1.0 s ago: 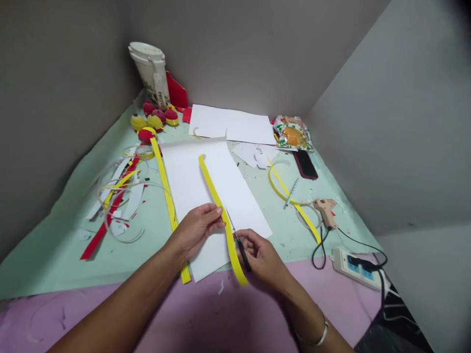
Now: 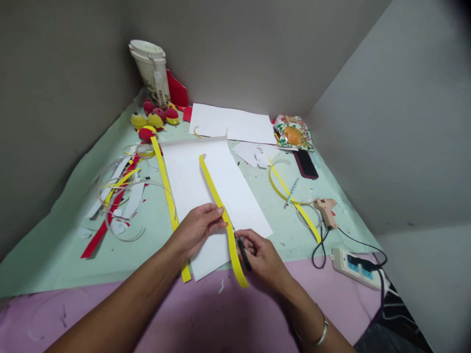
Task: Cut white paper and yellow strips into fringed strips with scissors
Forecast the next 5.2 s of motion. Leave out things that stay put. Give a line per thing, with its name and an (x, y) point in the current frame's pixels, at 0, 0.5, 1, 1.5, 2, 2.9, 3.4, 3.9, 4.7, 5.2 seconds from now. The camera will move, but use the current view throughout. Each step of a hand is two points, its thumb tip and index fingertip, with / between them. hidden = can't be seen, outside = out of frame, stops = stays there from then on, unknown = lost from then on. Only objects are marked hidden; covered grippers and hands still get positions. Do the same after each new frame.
black-handled scissors: (237, 238) (238, 239) (238, 239) (237, 239) (237, 239) (238, 241) (238, 237) (232, 262) (261, 212) (222, 208)
yellow strip with white backing: (225, 217) (226, 218) (227, 218) (226, 220) (227, 223) (228, 224) (227, 224) (221, 241) (220, 246) (225, 243)
left hand: (226, 210)/(226, 214) (229, 212)/(226, 216) (230, 214)/(226, 217) (226, 207)/(224, 214) (228, 209)/(226, 215) (229, 211)/(226, 219) (233, 213)/(229, 218) (212, 179)/(212, 180) (215, 185)/(214, 182) (212, 183)/(212, 181)
right hand: (234, 251)/(231, 241) (234, 250)/(231, 241) (234, 250)/(231, 240) (232, 250)/(231, 242) (233, 250)/(231, 242) (232, 249)/(231, 242) (228, 252)/(233, 236) (222, 281)/(225, 261) (252, 217)/(251, 207) (222, 222)/(218, 207)

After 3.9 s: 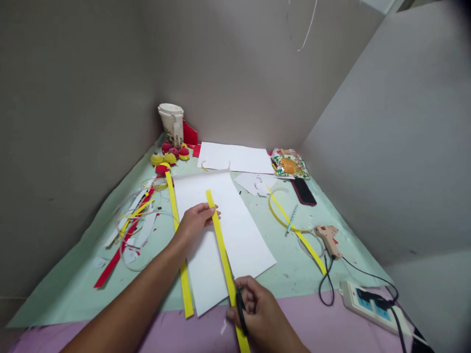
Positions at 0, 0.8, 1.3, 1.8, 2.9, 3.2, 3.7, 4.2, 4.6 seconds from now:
black-handled scissors: (238, 294) (263, 240) (227, 236) (224, 244) (235, 233) (232, 240) stops
yellow strip with white backing: (227, 270) (226, 275) (231, 272) (231, 273) (240, 275) (241, 278) (233, 280) stops
left hand: (219, 208)/(219, 209) (221, 214)/(220, 211) (219, 212)/(219, 210) (213, 208)/(213, 208) (221, 213)/(221, 215) (221, 213)/(220, 215) (223, 215)/(221, 216) stops
right hand: (227, 316)/(230, 293) (255, 244)/(254, 235) (227, 250)/(224, 235) (227, 261)/(220, 244) (235, 244)/(231, 229) (235, 252)/(228, 233) stops

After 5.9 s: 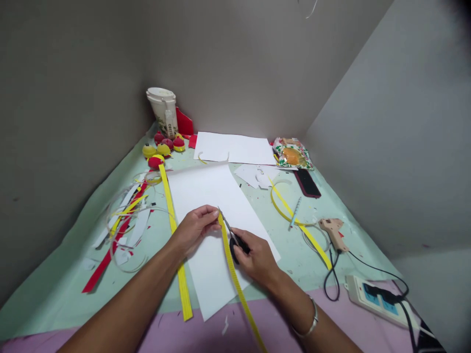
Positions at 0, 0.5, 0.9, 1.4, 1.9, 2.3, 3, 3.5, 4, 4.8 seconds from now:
black-handled scissors: (232, 235) (232, 235) (232, 234) (236, 233) (236, 234) (232, 237) (232, 237) (232, 235) (242, 225) (241, 224)
yellow strip with white backing: (236, 284) (231, 285) (233, 284) (238, 282) (255, 280) (233, 284) (230, 284) (233, 284) (252, 276) (259, 278)
left hand: (222, 213)/(220, 215) (224, 215)/(221, 218) (224, 215)/(221, 218) (220, 211)/(219, 214) (216, 210)/(216, 211) (220, 212)/(219, 214) (222, 213)/(219, 215) (222, 213)/(219, 215) (215, 209)/(214, 210) (213, 208)/(211, 199)
right hand: (236, 248)/(229, 230) (237, 249)/(229, 231) (237, 248)/(230, 230) (235, 246)/(231, 232) (237, 246)/(231, 231) (236, 250)/(228, 233) (235, 250)/(228, 233) (237, 249)/(228, 233) (241, 234)/(237, 221) (234, 246)/(238, 216)

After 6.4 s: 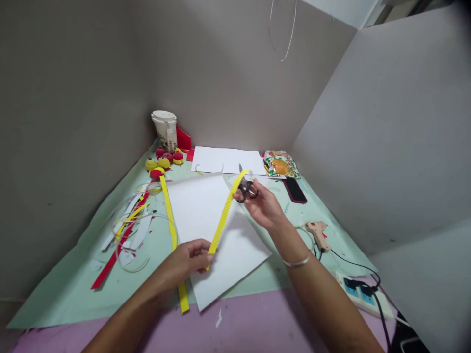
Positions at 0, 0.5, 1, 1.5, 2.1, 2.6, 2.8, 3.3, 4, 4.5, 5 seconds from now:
black-handled scissors: (244, 182) (244, 205) (244, 228) (245, 227) (234, 248) (234, 252) stops
yellow strip with white backing: (227, 208) (210, 201) (210, 159) (196, 169) (202, 202) stops
left hand: (218, 254)/(216, 252) (219, 235)/(218, 235) (200, 161)/(195, 144) (223, 202)/(221, 199) (225, 232)/(224, 230) (224, 233)/(220, 228) (221, 233)/(218, 229) stops
right hand: (250, 181)/(243, 188) (256, 198)/(244, 210) (249, 226)/(242, 227) (252, 226)/(243, 229) (237, 260)/(231, 247) (239, 264)/(230, 252) (239, 266)/(229, 254) (238, 267)/(230, 254) (236, 261)/(229, 254) stops

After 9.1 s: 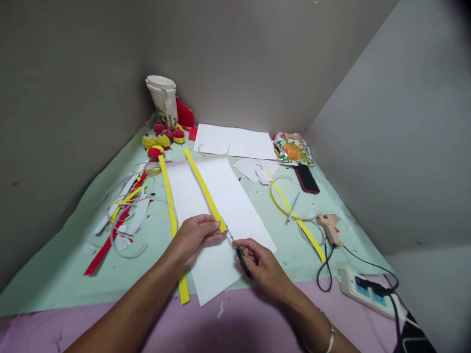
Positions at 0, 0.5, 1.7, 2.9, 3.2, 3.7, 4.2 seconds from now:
black-handled scissors: (236, 245) (236, 244) (239, 240) (245, 225) (246, 225) (252, 218) (250, 211)
yellow strip with white backing: (205, 189) (206, 190) (206, 190) (203, 182) (201, 177) (204, 180) (193, 187)
left hand: (222, 226)/(220, 224) (221, 223)/(218, 222) (220, 222)/(218, 224) (212, 210)/(205, 196) (212, 213)/(213, 206) (217, 212)/(217, 207) (212, 212)/(214, 214)
right hand: (238, 256)/(232, 248) (241, 258)/(233, 247) (241, 250)/(235, 242) (246, 241)/(247, 221) (246, 240)/(248, 220) (244, 239)/(255, 214) (251, 229)/(253, 209)

